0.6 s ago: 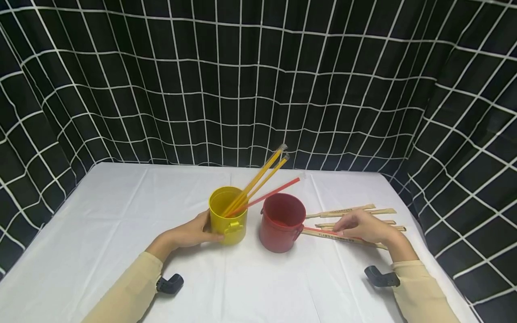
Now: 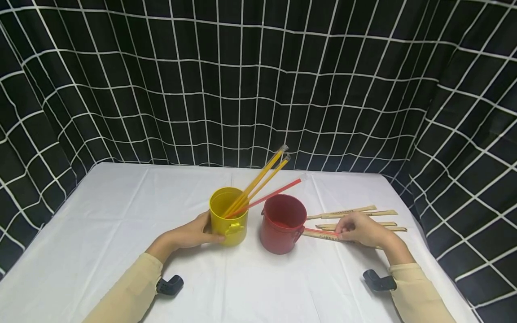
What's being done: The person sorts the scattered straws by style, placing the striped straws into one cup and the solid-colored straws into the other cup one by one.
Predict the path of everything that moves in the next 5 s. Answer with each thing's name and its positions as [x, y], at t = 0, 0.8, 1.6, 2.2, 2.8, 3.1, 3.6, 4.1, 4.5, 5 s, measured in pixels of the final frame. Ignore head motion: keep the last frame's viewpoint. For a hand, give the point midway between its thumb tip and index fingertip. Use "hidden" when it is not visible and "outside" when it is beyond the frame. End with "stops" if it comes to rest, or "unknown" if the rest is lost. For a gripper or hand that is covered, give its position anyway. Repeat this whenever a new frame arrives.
red plastic straw: [346, 237] [345, 214] [370, 188] [362, 172] [307, 171] [301, 173] [286, 178] [268, 189] stops
right hand: [341, 229] [345, 209] [366, 181] [355, 173] [303, 176] [297, 176] [289, 180] [284, 185] [289, 183] [298, 178]

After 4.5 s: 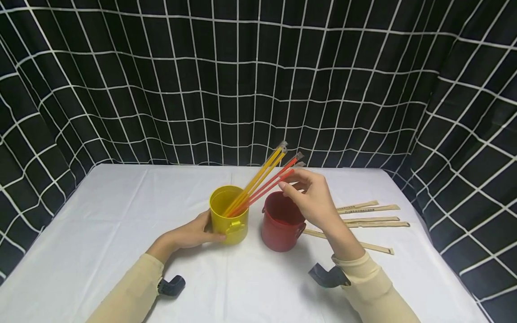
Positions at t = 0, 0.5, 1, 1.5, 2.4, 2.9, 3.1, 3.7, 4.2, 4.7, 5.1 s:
right hand: [289, 181] [298, 175] [305, 172] [319, 168] [350, 178] [347, 186] [350, 188] [351, 189] [347, 196] [345, 206] [350, 209]

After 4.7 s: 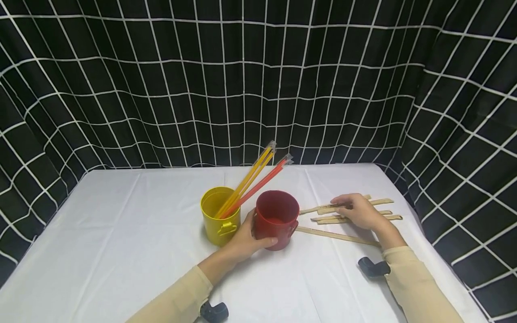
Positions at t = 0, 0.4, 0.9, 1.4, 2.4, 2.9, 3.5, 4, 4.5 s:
paper-wrapped straw: [355, 206] [357, 209] [358, 211] [359, 213] [360, 184] [372, 166] [311, 194] [298, 195] [298, 195]
right hand: [338, 202] [343, 205] [348, 207] [348, 209] [353, 178] [375, 162] [321, 185] [323, 186] [328, 191]

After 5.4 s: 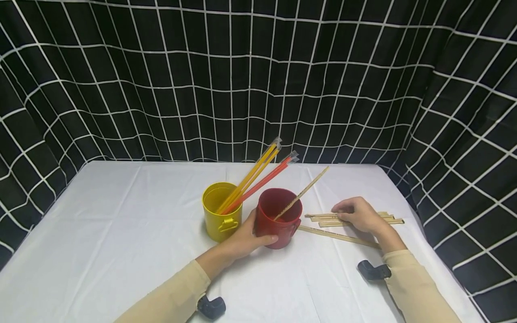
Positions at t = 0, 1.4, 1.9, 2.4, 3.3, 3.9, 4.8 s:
paper-wrapped straw: [343, 214] [356, 183] [371, 171] [385, 168] [315, 195] [308, 198] [307, 198]
right hand: [337, 208] [354, 175] [368, 164] [382, 162] [319, 189] [323, 188] [332, 189]

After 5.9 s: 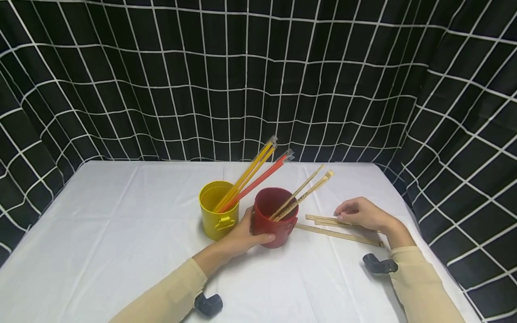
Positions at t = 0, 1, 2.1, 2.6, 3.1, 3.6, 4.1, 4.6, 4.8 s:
paper-wrapped straw: [348, 222] [359, 182] [331, 178] [315, 186] [305, 192] stops
right hand: [338, 211] [357, 173] [335, 175] [317, 185] [308, 193] [312, 193] [328, 194] [339, 207] [341, 213]

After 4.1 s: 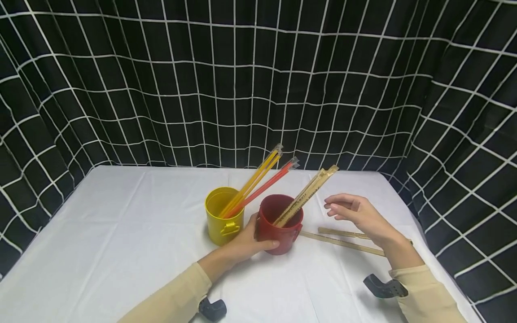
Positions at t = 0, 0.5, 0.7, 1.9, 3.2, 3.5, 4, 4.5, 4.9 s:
paper-wrapped straw: [361, 235] [361, 235] [361, 235] [361, 223] [384, 184] [393, 183] [380, 176] [362, 184] [349, 196]
right hand: [332, 201] [344, 214] [345, 220] [351, 217] [388, 176] [389, 175] [366, 169] [352, 176] [334, 182]

